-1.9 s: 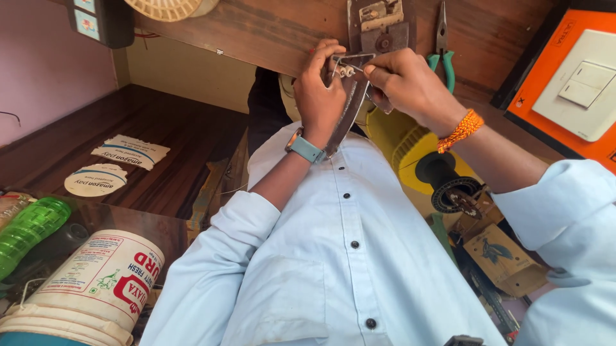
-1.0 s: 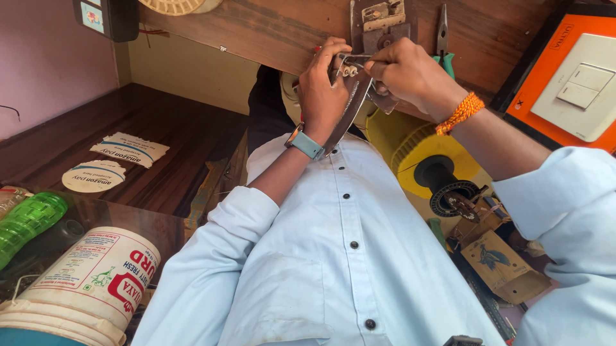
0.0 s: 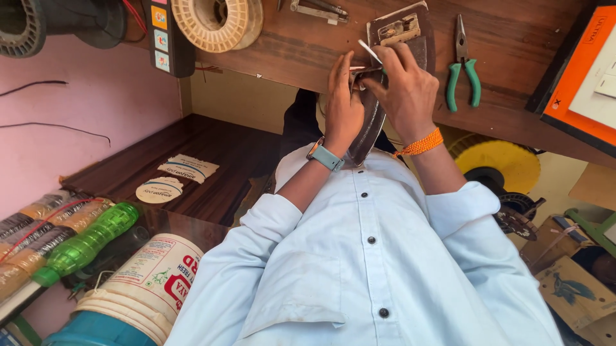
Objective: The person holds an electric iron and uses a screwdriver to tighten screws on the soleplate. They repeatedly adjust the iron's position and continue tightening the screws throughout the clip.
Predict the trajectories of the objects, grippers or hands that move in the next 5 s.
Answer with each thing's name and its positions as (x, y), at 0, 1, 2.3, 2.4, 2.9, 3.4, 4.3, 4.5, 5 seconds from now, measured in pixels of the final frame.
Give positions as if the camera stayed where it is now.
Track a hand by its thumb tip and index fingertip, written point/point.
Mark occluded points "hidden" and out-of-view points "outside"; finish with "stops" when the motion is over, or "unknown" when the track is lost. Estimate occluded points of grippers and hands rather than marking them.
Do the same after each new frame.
green-handled screwdriver: (377, 58) (401, 96) (400, 85) (387, 79) (389, 78) (386, 74) (383, 72) (383, 72) (387, 67)
left hand: (357, 89)/(347, 51) (363, 78)/(367, 61) (371, 82)/(371, 55) (369, 83)/(364, 52) (366, 78)/(368, 61) (367, 80)/(360, 47) (367, 82)/(367, 56) stops
right hand: (365, 81)/(379, 52) (389, 97)/(398, 84) (387, 91)/(392, 74) (395, 101)/(392, 73) (386, 74)/(383, 88) (403, 99)/(396, 71) (395, 92)/(393, 72) (400, 93)/(395, 67) (387, 70)/(393, 74)

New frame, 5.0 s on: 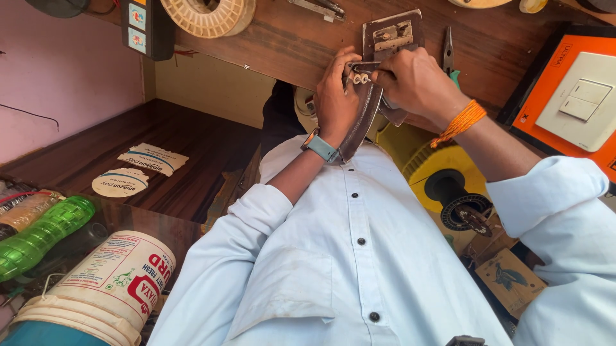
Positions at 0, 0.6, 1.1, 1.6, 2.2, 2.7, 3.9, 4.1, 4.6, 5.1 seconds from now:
dark iron soleplate with two white ceramic terminals: (360, 108) (351, 108) (349, 110) (349, 106) (350, 109) (352, 108) (359, 110) (359, 110) (355, 110) (330, 100)
green-handled screwdriver: (377, 71) (377, 61) (362, 63) (380, 94) (365, 91) (368, 82) (381, 80) (373, 76) (369, 68) (501, 97)
left hand: (351, 83)/(355, 59) (341, 75)/(343, 48) (341, 73)/(338, 43) (338, 72)/(340, 53) (339, 73)/(341, 58) (344, 77)/(347, 59) (350, 86)/(352, 54) (352, 82)/(348, 55) (347, 82)/(350, 54) (316, 62)/(327, 44)
right hand: (378, 74)/(382, 78) (356, 74)/(376, 52) (354, 68)/(355, 55) (384, 101)/(388, 76) (367, 95)/(366, 78) (379, 96)/(372, 70) (372, 84)/(382, 84) (384, 98)/(385, 77) (367, 71)/(376, 87) (492, 75)/(481, 94)

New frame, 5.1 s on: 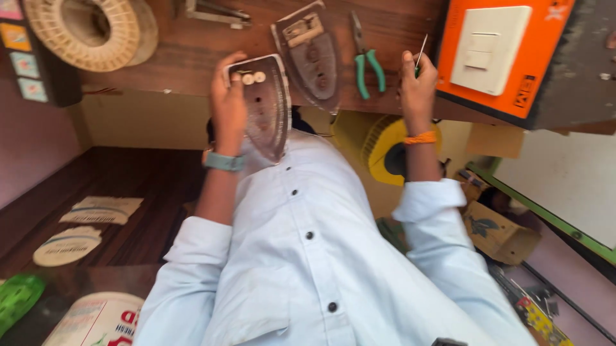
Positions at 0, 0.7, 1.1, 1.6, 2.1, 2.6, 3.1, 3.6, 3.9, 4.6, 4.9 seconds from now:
dark iron soleplate with two white ceramic terminals: (264, 104) (241, 105) (241, 104) (235, 106) (240, 106) (246, 105) (246, 106) (233, 107) (239, 108) (246, 109) (251, 110)
green-handled screwdriver: (418, 64) (416, 45) (416, 32) (420, 48) (366, 66) (316, 82) (269, 98) (432, 30) (427, 17) (280, 94) (268, 89)
left hand: (238, 70)/(244, 49) (217, 66)/(222, 43) (220, 59)/(228, 46) (216, 57)/(223, 49) (224, 58)/(232, 49) (228, 58)/(238, 50) (232, 61)/(242, 54) (219, 60)/(229, 49) (220, 65)/(230, 53) (229, 68)/(233, 55) (236, 67)/(230, 44)
right hand: (404, 46)/(401, 66) outside outside (412, 1)/outside (333, 43)/(322, 45) (264, 66)/(262, 57) (263, 88)/(250, 62) (442, 5)/outside outside (259, 71)/(258, 63) (254, 72)/(254, 64)

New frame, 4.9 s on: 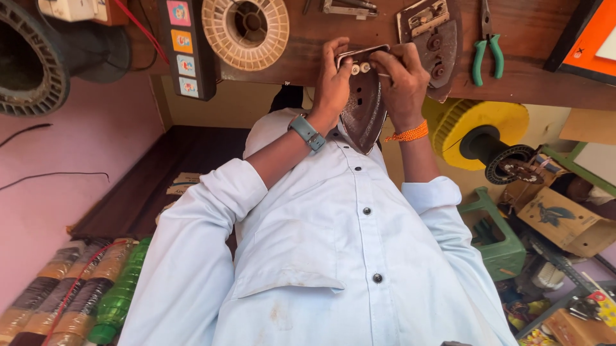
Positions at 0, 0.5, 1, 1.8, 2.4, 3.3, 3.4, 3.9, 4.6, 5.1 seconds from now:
dark iron soleplate with two white ceramic terminals: (364, 97) (367, 97) (375, 97) (376, 101) (370, 98) (348, 96) (347, 99) (348, 93) (362, 91) (367, 90)
green-handled screwdriver: (387, 77) (396, 78) (391, 68) (385, 72) (418, 119) (378, 93) (376, 85) (383, 78) (457, 101) (380, 77)
left hand: (352, 55)/(348, 32) (357, 53)/(344, 25) (367, 52)/(368, 40) (369, 59)/(370, 47) (355, 59)/(361, 49) (335, 55)/(342, 46) (341, 59)/(339, 50) (345, 52)/(346, 37) (348, 53)/(359, 35) (355, 52)/(367, 39)
right hand: (374, 60)/(377, 53) (381, 58)/(381, 49) (383, 58)/(384, 51) (381, 59)/(386, 58) (428, 116)/(436, 97) (366, 95)/(373, 84) (367, 94)/(371, 84) (368, 81)/(377, 72) (448, 95)/(446, 93) (384, 70)/(386, 56)

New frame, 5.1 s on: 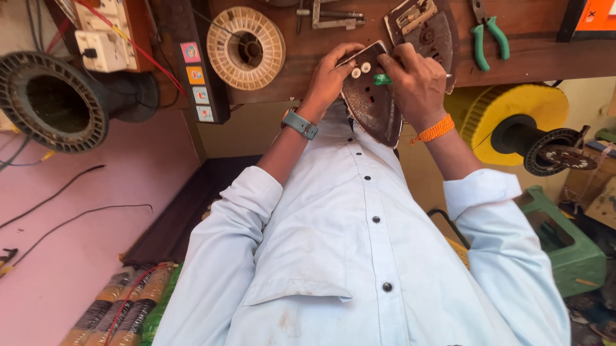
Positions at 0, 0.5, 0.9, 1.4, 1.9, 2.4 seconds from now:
dark iron soleplate with two white ceramic terminals: (372, 94) (379, 94) (380, 95) (387, 93) stops
green-handled screwdriver: (382, 79) (404, 61) (391, 62) (401, 49) (397, 49) (393, 46)
left hand: (355, 60)/(365, 46) (367, 58)/(374, 40) (370, 56)/(375, 37) (374, 58)/(378, 40) (375, 62)/(367, 15) (371, 64)/(356, 13)
right hand: (385, 71)/(384, 57) (382, 58)/(385, 50) (379, 54)/(384, 48) (384, 48)/(391, 46) (390, 48)/(394, 48) (394, 51)/(394, 50)

